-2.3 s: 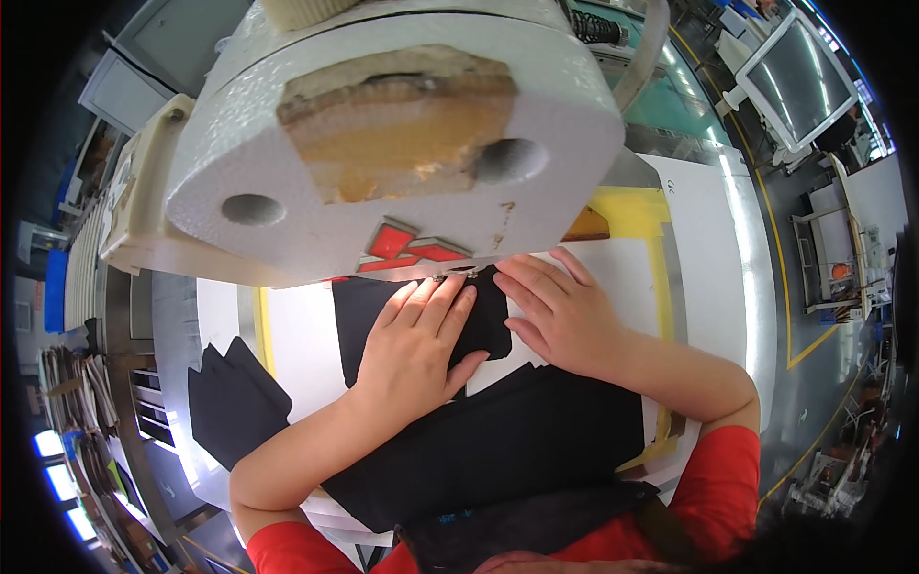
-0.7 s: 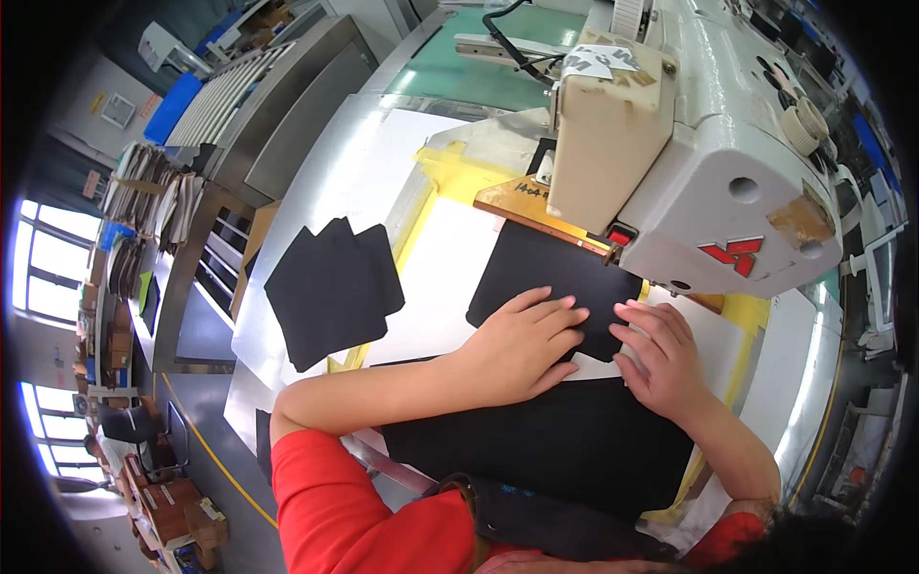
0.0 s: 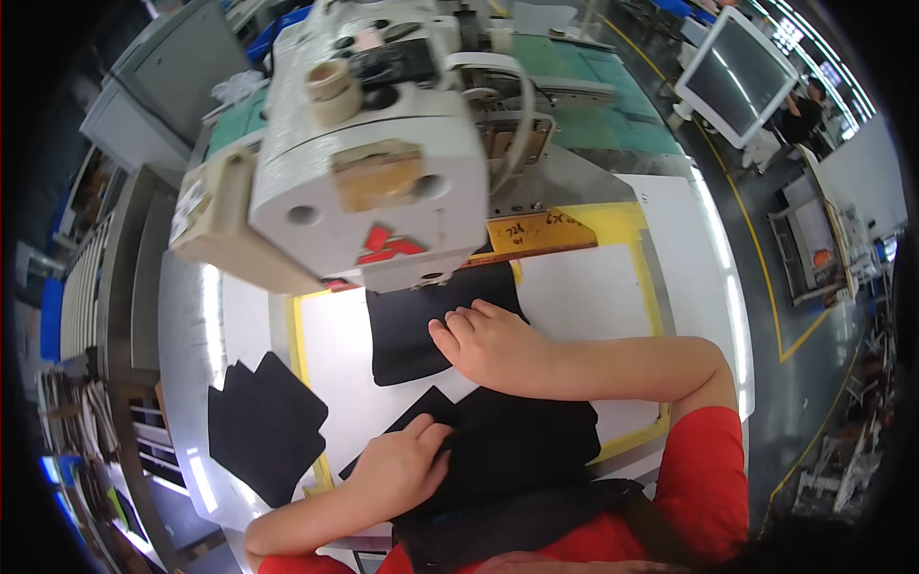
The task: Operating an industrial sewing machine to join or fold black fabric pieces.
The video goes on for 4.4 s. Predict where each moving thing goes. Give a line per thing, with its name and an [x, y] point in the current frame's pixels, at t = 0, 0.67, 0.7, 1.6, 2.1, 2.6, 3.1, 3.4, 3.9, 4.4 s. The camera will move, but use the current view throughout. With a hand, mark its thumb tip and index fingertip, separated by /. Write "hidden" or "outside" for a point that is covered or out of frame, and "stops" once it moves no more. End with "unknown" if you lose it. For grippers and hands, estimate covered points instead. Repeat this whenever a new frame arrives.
black fabric panel with sewn flap: [438, 323] [460, 345] [489, 360] [687, 424] [774, 440] [712, 445] hidden hidden hidden hidden
small black fabric flap: [273, 426] hidden hidden hidden hidden hidden [288, 419] [294, 419] [290, 414] [298, 423]
stack of large black fabric panels: [488, 452] [395, 433] [408, 436] [375, 406] [401, 391] [433, 417] [473, 446] stops
left hand: [448, 455]/[445, 432] [376, 420]/[371, 381] [374, 414]/[369, 375] [329, 363]/[317, 330] [334, 367]/[329, 335] [357, 401]/[357, 376] [311, 430]/[285, 414] [302, 427]/[285, 427] [323, 448]/[309, 438] [274, 412]/[250, 391]
right hand: [462, 345]/[443, 317] [481, 396]/[479, 371] [500, 422]/[492, 388] [721, 426]/[718, 400] [753, 430]/[760, 417] [593, 533]/[580, 525] [452, 344]/[442, 341] [417, 353]/[409, 351] [386, 381]/[378, 380] [393, 379]/[381, 377]

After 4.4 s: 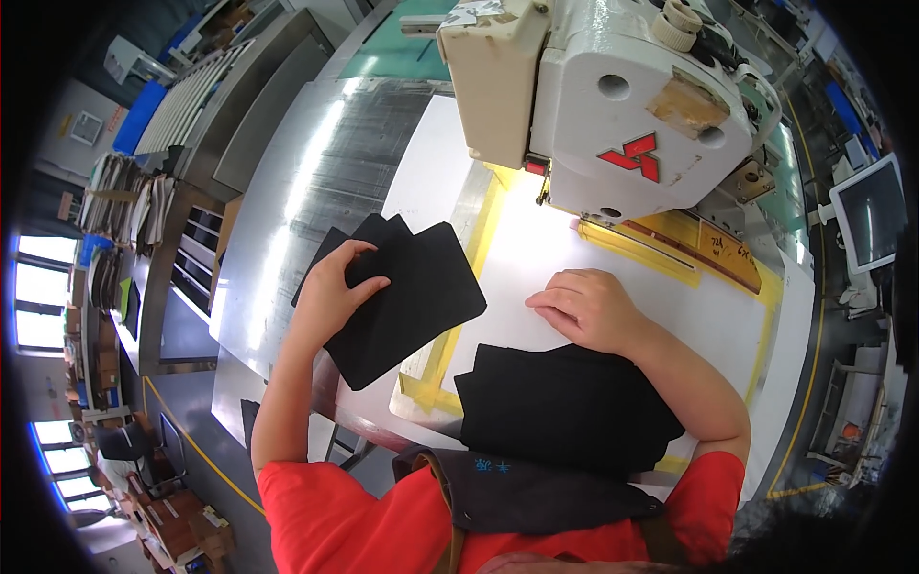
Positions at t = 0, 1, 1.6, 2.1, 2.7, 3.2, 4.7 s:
small black fabric flap: [406, 304] [457, 269] [610, 256] [660, 235] [675, 231] stops
left hand: [386, 281]/[367, 247] [452, 245]/[460, 207] [533, 329]/[562, 301] [597, 313]/[621, 253] [593, 312]/[616, 248] [589, 313]/[610, 255] [529, 405]/[551, 380]
right hand: [542, 310]/[535, 303] [527, 324]/[521, 319] [656, 282]/[655, 269] [646, 301]/[660, 267] [618, 316]/[654, 267] [629, 315]/[662, 269] [578, 427]/[577, 399]

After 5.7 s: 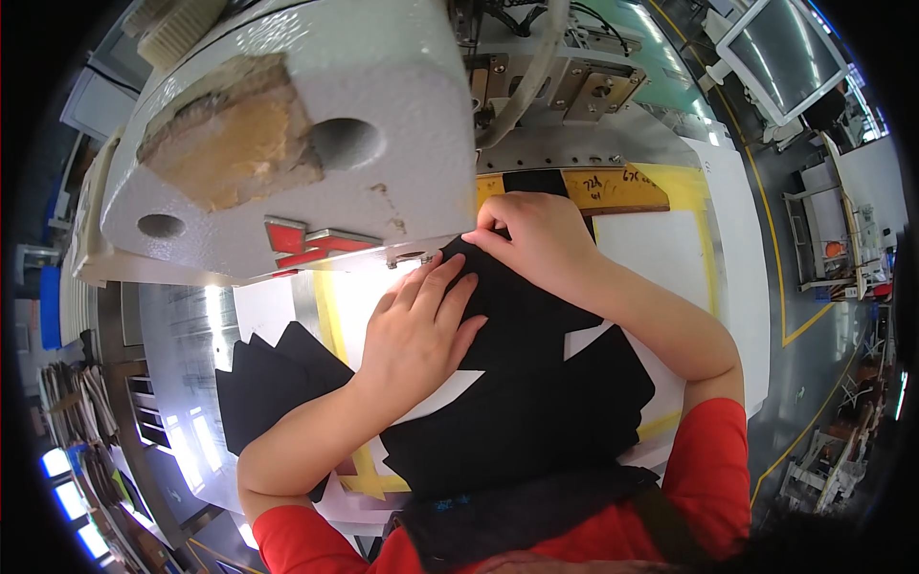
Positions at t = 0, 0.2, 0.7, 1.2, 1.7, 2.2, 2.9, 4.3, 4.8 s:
large black fabric panel: [510, 309] [501, 308] [507, 297] [508, 294] [501, 295] [505, 296] [499, 294] [496, 296] [494, 301]
left hand: [475, 318]/[468, 277] [475, 320]/[459, 267] [471, 319]/[461, 256] [476, 324]/[456, 253] [468, 327]/[454, 256] [487, 326]/[462, 260] [484, 328]/[457, 260] stops
right hand: [469, 239]/[492, 232] [464, 236]/[489, 233] [515, 228]/[547, 219] [546, 226]/[559, 208] [552, 283]/[548, 239] [517, 304]/[509, 253] [520, 306]/[517, 251] [523, 298]/[517, 249] [524, 298]/[513, 249]

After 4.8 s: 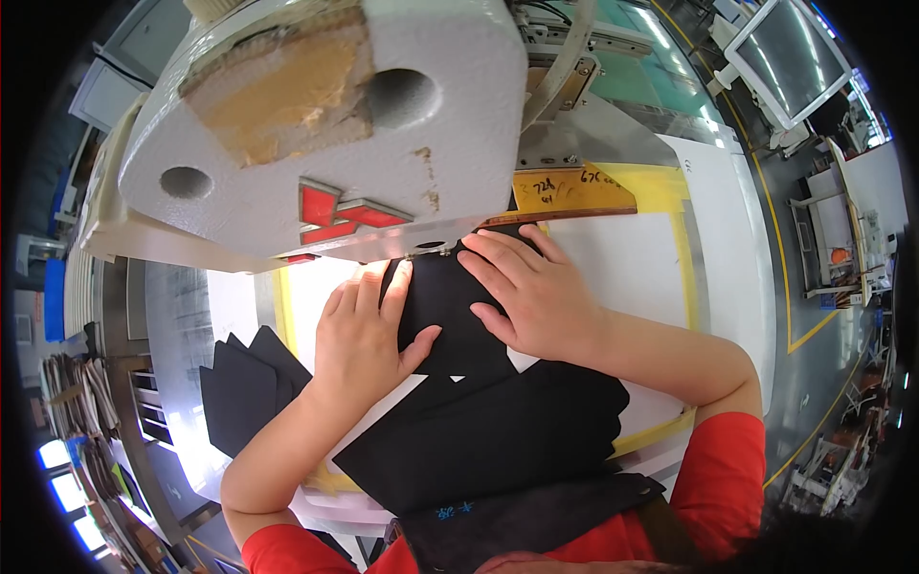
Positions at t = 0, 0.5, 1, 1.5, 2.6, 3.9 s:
left hand: [425, 330]/[405, 264] [421, 325]/[397, 266] [483, 330]/[477, 266] [498, 322]/[493, 257] [494, 314]/[494, 250] [349, 390]/[351, 363]
right hand: [481, 307]/[467, 257] [490, 305]/[480, 256] [519, 304]/[511, 252] [519, 308]/[510, 251] [520, 299]/[512, 255] [475, 338]/[453, 311]

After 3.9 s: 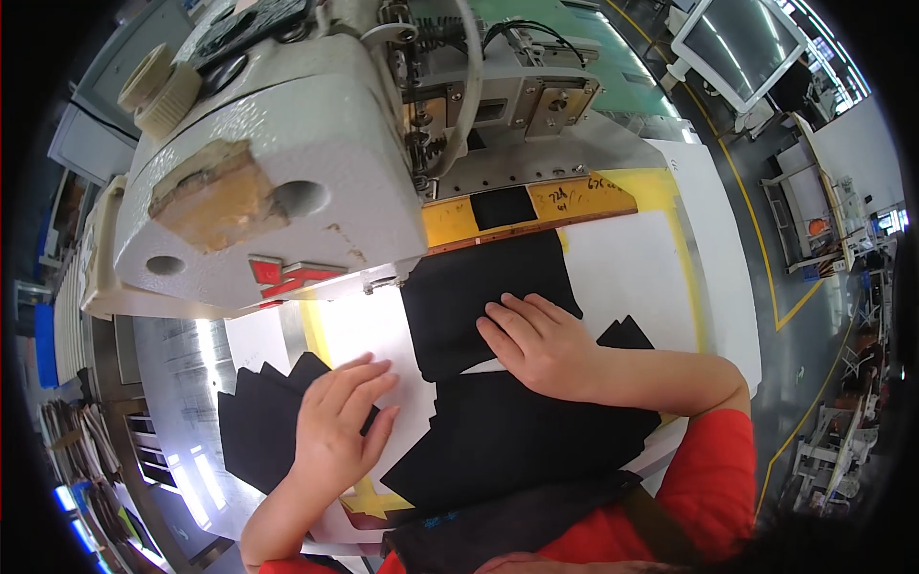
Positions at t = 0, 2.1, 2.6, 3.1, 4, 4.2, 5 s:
small black fabric flap: [503, 210] [450, 317] [515, 277] [584, 311] [565, 329] [547, 317] [528, 305]
large black fabric panel: [485, 301] [461, 389] [515, 340] [550, 391] [541, 454] [542, 445] [536, 434]
left hand: [388, 408]/[391, 380] [365, 322]/[407, 299] [404, 329]/[435, 314] [424, 403]/[454, 352] [488, 456]/[492, 406] [487, 468]/[492, 415] [470, 464]/[474, 406]
right hand: [505, 342]/[484, 318] [541, 306]/[541, 305] [606, 285]/[589, 311] [627, 387]/[632, 352] [623, 443]/[625, 404] [630, 427]/[625, 388] [636, 398]/[614, 372]

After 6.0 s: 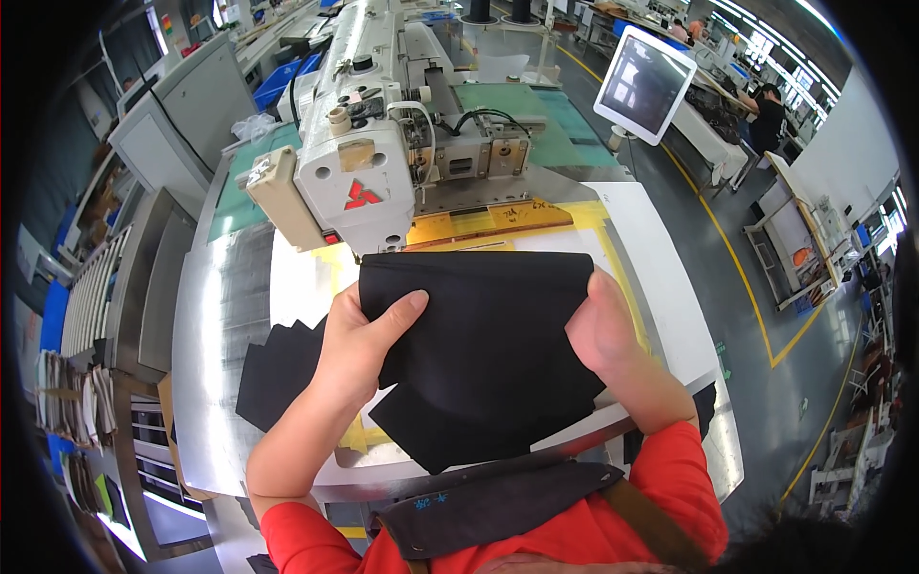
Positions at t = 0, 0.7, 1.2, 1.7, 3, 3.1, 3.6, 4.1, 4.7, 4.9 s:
small black fabric flap: [477, 265] [766, 340] hidden hidden hidden hidden hidden hidden hidden hidden
large black fabric panel: [481, 323] [754, 365] [676, 430] hidden hidden hidden hidden hidden hidden hidden
small black fabric flap: hidden [322, 360] [322, 360] [326, 364] [351, 300] [379, 285] [472, 227] stops
stack of large black fabric panels: [481, 423] [494, 380] [488, 387] stops
left hand: [423, 294]/[425, 272] [476, 362]/[478, 312] [437, 391]/[427, 367] [328, 368]/[308, 334] [333, 283]/[320, 273] [334, 284]/[321, 269] [455, 314]/[451, 266] [460, 313]/[449, 262] [451, 318]/[442, 267] [449, 318]/[438, 267]
right hand: [580, 276]/[550, 253] [783, 345]/[780, 345] [696, 422]/[698, 438] [557, 342]/[567, 311] [417, 303]/[408, 296] [451, 288]/[441, 279] [486, 302]/[481, 263] [486, 302]/[486, 251] [488, 305]/[492, 258] [485, 306]/[490, 260]

